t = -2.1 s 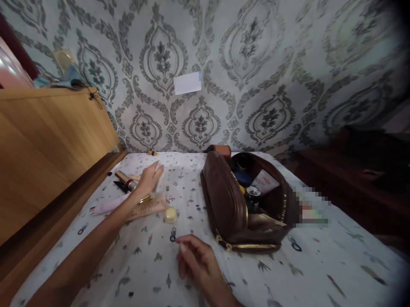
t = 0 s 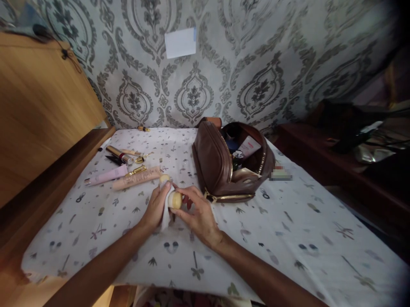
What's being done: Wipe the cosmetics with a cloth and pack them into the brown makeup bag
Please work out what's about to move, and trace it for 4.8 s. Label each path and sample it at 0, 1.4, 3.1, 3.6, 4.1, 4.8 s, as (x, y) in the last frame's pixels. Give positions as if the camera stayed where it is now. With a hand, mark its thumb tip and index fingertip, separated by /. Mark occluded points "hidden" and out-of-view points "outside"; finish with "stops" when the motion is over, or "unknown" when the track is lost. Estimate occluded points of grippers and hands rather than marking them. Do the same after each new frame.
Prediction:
white cloth: (167, 209) (172, 213) hidden hidden (178, 203) (162, 200)
small jar with yellow lid: (175, 200) (179, 196) (231, 138) stops
left hand: (170, 181)/(177, 189) (175, 195)/(174, 190) unknown
right hand: (171, 207)/(173, 191) (181, 200)/(183, 200) (237, 135)/(232, 133) (237, 135)/(235, 137) (233, 131)/(247, 138) (170, 185)/(170, 189)

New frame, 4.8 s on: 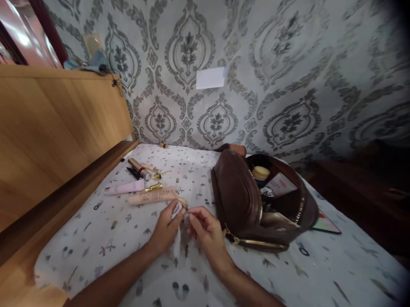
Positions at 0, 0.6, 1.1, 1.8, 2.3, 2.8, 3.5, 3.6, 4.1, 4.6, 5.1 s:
white cloth: (177, 230) (186, 210) (192, 233) (181, 224) (176, 224) (181, 226) (183, 228) (183, 230) (183, 230) (190, 224) (188, 221)
small jar with yellow lid: (183, 203) hidden hidden (188, 226) (185, 222) (190, 221) (190, 221) (191, 222) (190, 216) (197, 212) (196, 213)
left hand: (185, 210)/(186, 214) (186, 207)/(187, 202) (199, 217)/(194, 214) (190, 203)/(188, 206) (185, 201)/(186, 205) (187, 201)/(187, 206) (184, 206)/(187, 207) (185, 208)/(188, 209) (188, 210)/(190, 205) (194, 224)/(192, 201) (193, 219)/(200, 207)
right hand: (188, 215)/(186, 218) (193, 218)/(193, 211) (185, 232)/(184, 214) (179, 237)/(183, 216) (179, 237)/(188, 215) (182, 230)/(190, 213) (197, 216)/(190, 223) (197, 215)/(190, 226) (188, 223)/(190, 215) (193, 217)/(195, 208) (193, 214)/(192, 214)

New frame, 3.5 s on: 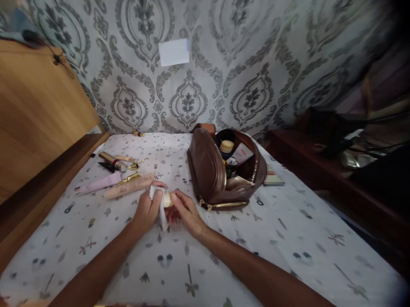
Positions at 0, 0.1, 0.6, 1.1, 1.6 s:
small jar with yellow lid: (167, 200) (168, 200) (167, 195) (173, 190) (171, 191)
left hand: (159, 188)/(164, 188) (160, 189)/(165, 189) (164, 190)/(167, 185) (170, 202)/(168, 181) (169, 197)/(175, 185)
right hand: (172, 193)/(168, 201) (172, 192)/(168, 204) (164, 202)/(167, 194) (168, 195)/(171, 187) (168, 192)/(169, 193)

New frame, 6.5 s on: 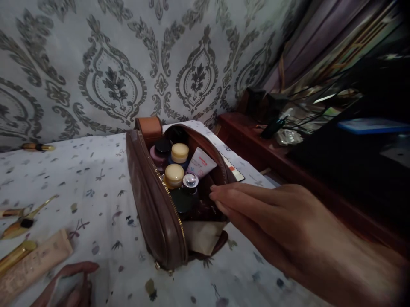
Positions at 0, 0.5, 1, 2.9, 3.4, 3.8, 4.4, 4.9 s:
white cloth: hidden outside outside (10, 218) outside outside outside outside
right hand: (229, 210)/(224, 227) (210, 221)/(209, 236) (201, 221)/(196, 218) outside outside outside outside/(71, 302) outside

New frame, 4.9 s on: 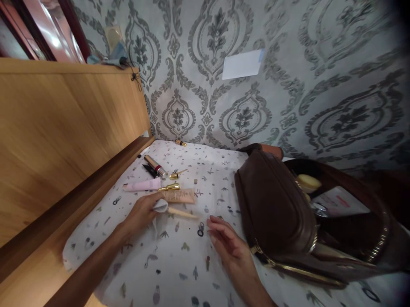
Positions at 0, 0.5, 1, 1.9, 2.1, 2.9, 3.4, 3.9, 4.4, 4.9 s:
white cloth: (160, 211) (145, 170) (144, 172) (150, 194) (171, 203) (190, 223) (200, 223) (198, 214) (208, 222) (193, 225)
slim beige tube with silver cap: (181, 213) (176, 226) stops
black cosmetic tube: (150, 171) (150, 171) (152, 174) (178, 213) (196, 231) (202, 228) (204, 230) (209, 232) (216, 214) (210, 225)
left hand: (161, 208)/(165, 208) (140, 171)/(151, 165) (138, 173)/(149, 169) (162, 199)/(163, 196) (185, 212)/(185, 207) (191, 191)/(195, 196) (196, 195)/(200, 201) (201, 200)/(193, 183) (218, 224)/(214, 210) (202, 205)/(207, 202)
right hand: (212, 233)/(206, 228) (209, 235)/(204, 236) (209, 236)/(204, 238) (215, 229)/(200, 223) (212, 238)/(208, 246) (207, 250)/(206, 246) (204, 259)/(199, 251) (204, 253)/(214, 258) (212, 245)/(216, 249) (219, 253)/(202, 250)

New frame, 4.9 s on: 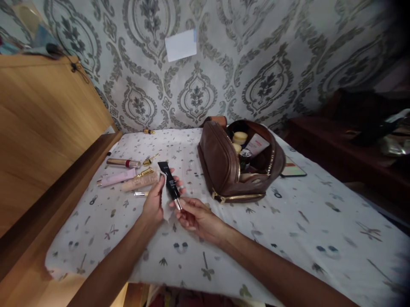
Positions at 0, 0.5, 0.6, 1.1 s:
white cloth: (164, 192) (165, 201) (174, 195) (174, 193)
black cosmetic tube: (170, 183) (167, 182) (176, 176) (184, 168)
left hand: (167, 174)/(172, 172) (160, 172)/(171, 173) (176, 181)/(183, 180) (182, 189)/(180, 187)
right hand: (179, 200)/(172, 206) (176, 201)/(178, 207) (179, 197)/(182, 202) (185, 190)/(190, 196)

